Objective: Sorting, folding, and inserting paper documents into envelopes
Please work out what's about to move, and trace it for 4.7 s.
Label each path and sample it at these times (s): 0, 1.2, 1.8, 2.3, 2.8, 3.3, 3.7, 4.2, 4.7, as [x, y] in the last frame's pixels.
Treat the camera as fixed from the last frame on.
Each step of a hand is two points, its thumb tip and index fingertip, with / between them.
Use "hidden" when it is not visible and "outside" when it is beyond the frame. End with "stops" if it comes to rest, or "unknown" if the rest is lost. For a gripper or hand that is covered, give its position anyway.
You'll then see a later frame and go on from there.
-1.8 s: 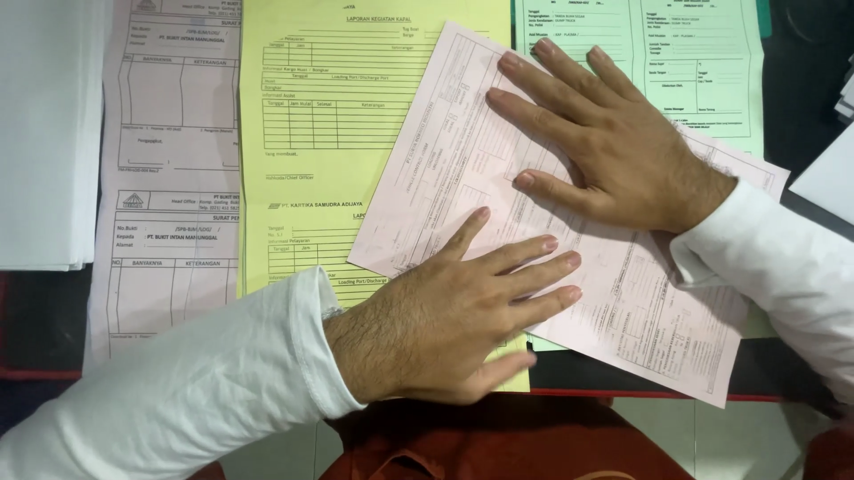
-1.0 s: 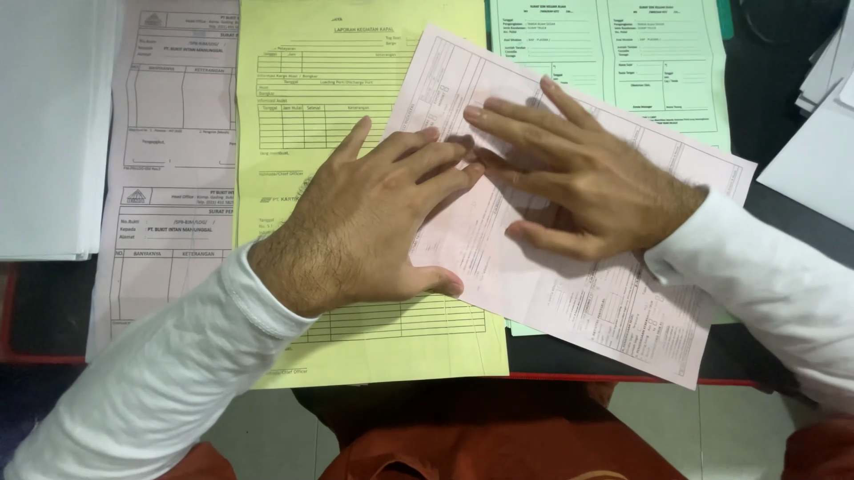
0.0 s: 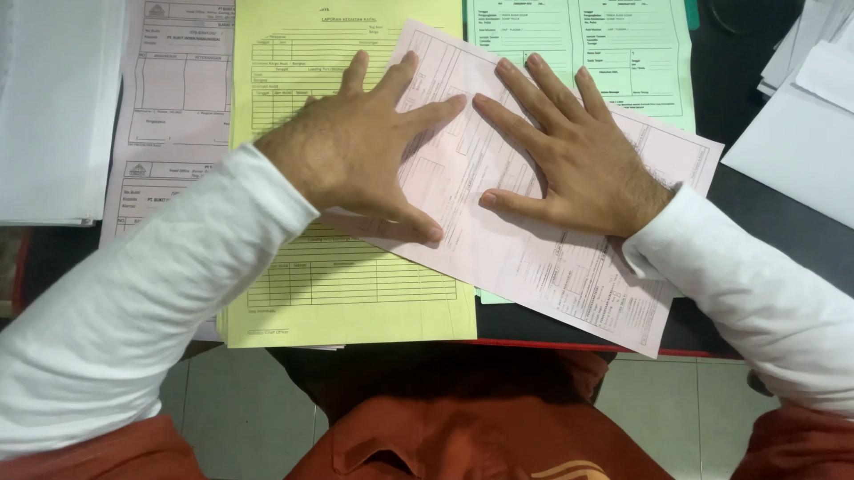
pink printed form sheet: [520, 187] [522, 188] [517, 184] [524, 182] [530, 180] [535, 180] [552, 184] [354, 228] [110, 249]
left hand: [442, 254]/[463, 92] [436, 264]/[472, 89] [473, 232]/[475, 78] [459, 248]/[525, 90] [452, 268]/[521, 91] [483, 258]/[522, 95] [564, 242]/[593, 99] [294, 316]/[285, 337] [117, 351]/[99, 361]
right hand: [488, 203]/[475, 98] [608, 350]/[638, 167] [626, 368]/[651, 180] [639, 365]/[656, 181] [644, 367]/[686, 197] [643, 334]/[643, 288] [686, 272]/[677, 283] [533, 314]/[491, 328] [288, 386]/[278, 339]

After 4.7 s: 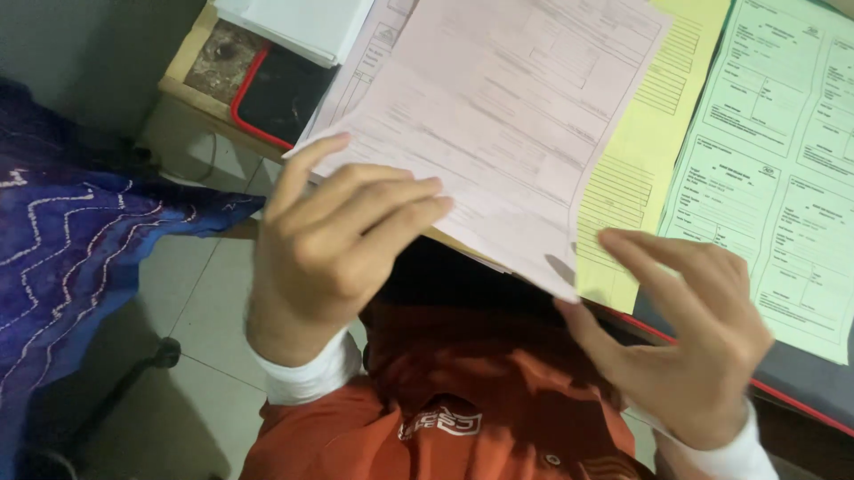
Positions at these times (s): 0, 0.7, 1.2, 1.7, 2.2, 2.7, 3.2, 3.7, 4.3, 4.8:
pink printed form sheet: [487, 113] [485, 113] [485, 82] [479, 83] [484, 80] [495, 64] [499, 66] [464, 71] [483, 57] [447, 45]
stack of yellow forms: [640, 140] [640, 140] [669, 147] [663, 148] [657, 131] [648, 135] [679, 124] [740, 111] outside [658, 82]
left hand: [437, 203]/[442, 205] [503, 311]/[546, 253] [505, 297]/[548, 236] [507, 299]/[542, 224] [545, 281]/[547, 221] [509, 272]/[531, 220] [453, 205]/[520, 194] [393, 206]/[479, 197] [412, 216]/[495, 185] [425, 225]/[465, 199]
right hand: [563, 284]/[607, 243] [842, 372]/[726, 280] outside/[755, 272] [813, 347]/[727, 268] [740, 299]/[691, 245] [669, 229]/[674, 214] [716, 219]/[688, 161] [831, 246]/[814, 189] outside [747, 218]/[727, 175]

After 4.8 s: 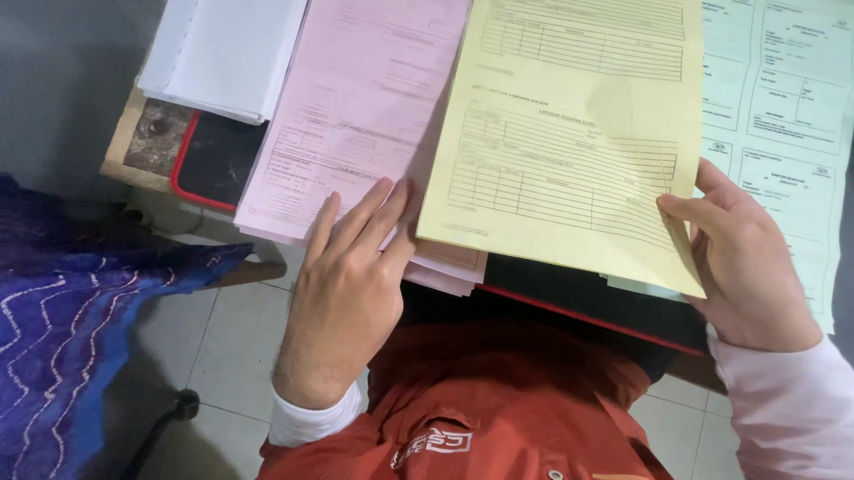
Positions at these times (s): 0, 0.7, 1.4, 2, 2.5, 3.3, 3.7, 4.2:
stack of yellow forms: [580, 87] [550, 109] [584, 124] [605, 129] [601, 132] [573, 131] [620, 147] [626, 141]
stack of green forms: [761, 133] [761, 133] [761, 133] [761, 133] [761, 133] [690, 141] [698, 169] [702, 166]
left hand: [383, 252]/[415, 223] [459, 302]/[430, 193] [489, 279]/[448, 190] [573, 249]/[624, 252] [569, 255]/[620, 259] [568, 248]/[596, 248] [620, 264]/[644, 267] [616, 262]/[645, 263]
right hand: [664, 201]/[644, 165] [639, 216]/[623, 178] [698, 254]/[680, 185] [847, 236]/outside [850, 271]/outside [759, 217]/[756, 233] [777, 240]/[791, 245] [782, 243]/[788, 235]

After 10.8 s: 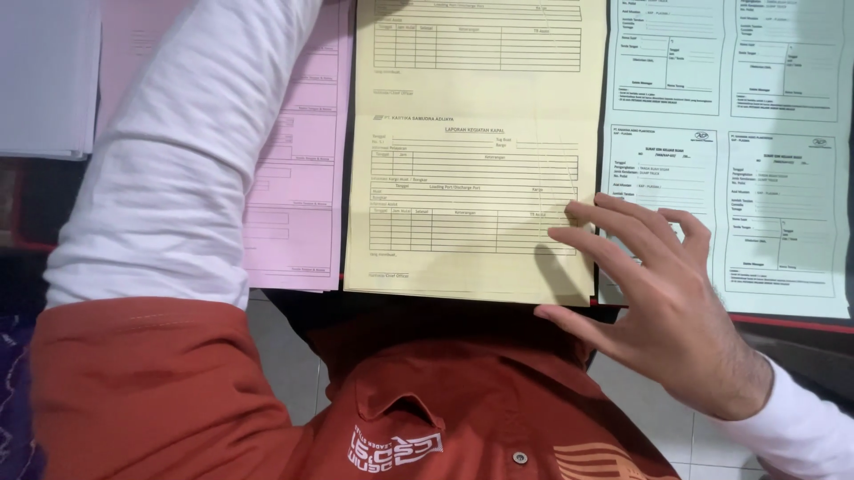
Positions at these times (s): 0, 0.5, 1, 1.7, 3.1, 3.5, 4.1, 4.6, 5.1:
stack of yellow forms: [474, 107] [474, 121] [478, 133] stops
white envelope: hidden hidden hidden hidden hidden hidden [578, 86] [555, 117] [586, 157]
right hand: [540, 313]/[556, 235] [525, 309]/[548, 260] [476, 327]/[492, 238] unknown

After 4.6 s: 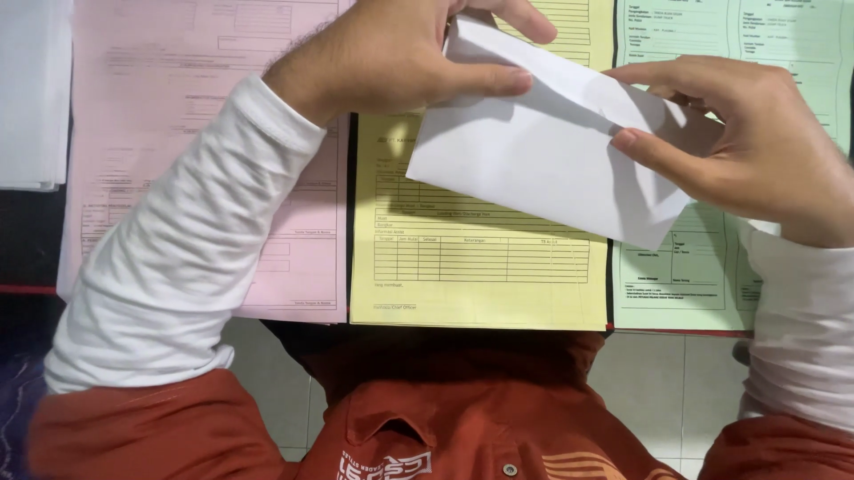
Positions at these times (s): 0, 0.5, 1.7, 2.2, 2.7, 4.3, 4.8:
white envelope: [560, 140] [593, 181] [569, 97] [571, 119] [645, 145] hidden hidden
folded green form: hidden hidden [562, 27] [474, 37] [390, 47] stops
left hand: [525, 83]/[545, 40] [576, 129]/[596, 58] [546, 68]/[538, 96] unknown
right hand: [620, 136]/[607, 83] [644, 137]/[610, 163] [675, 77]/[657, 29] [668, 108]/[659, 97] [759, 79]/[777, 99] unknown

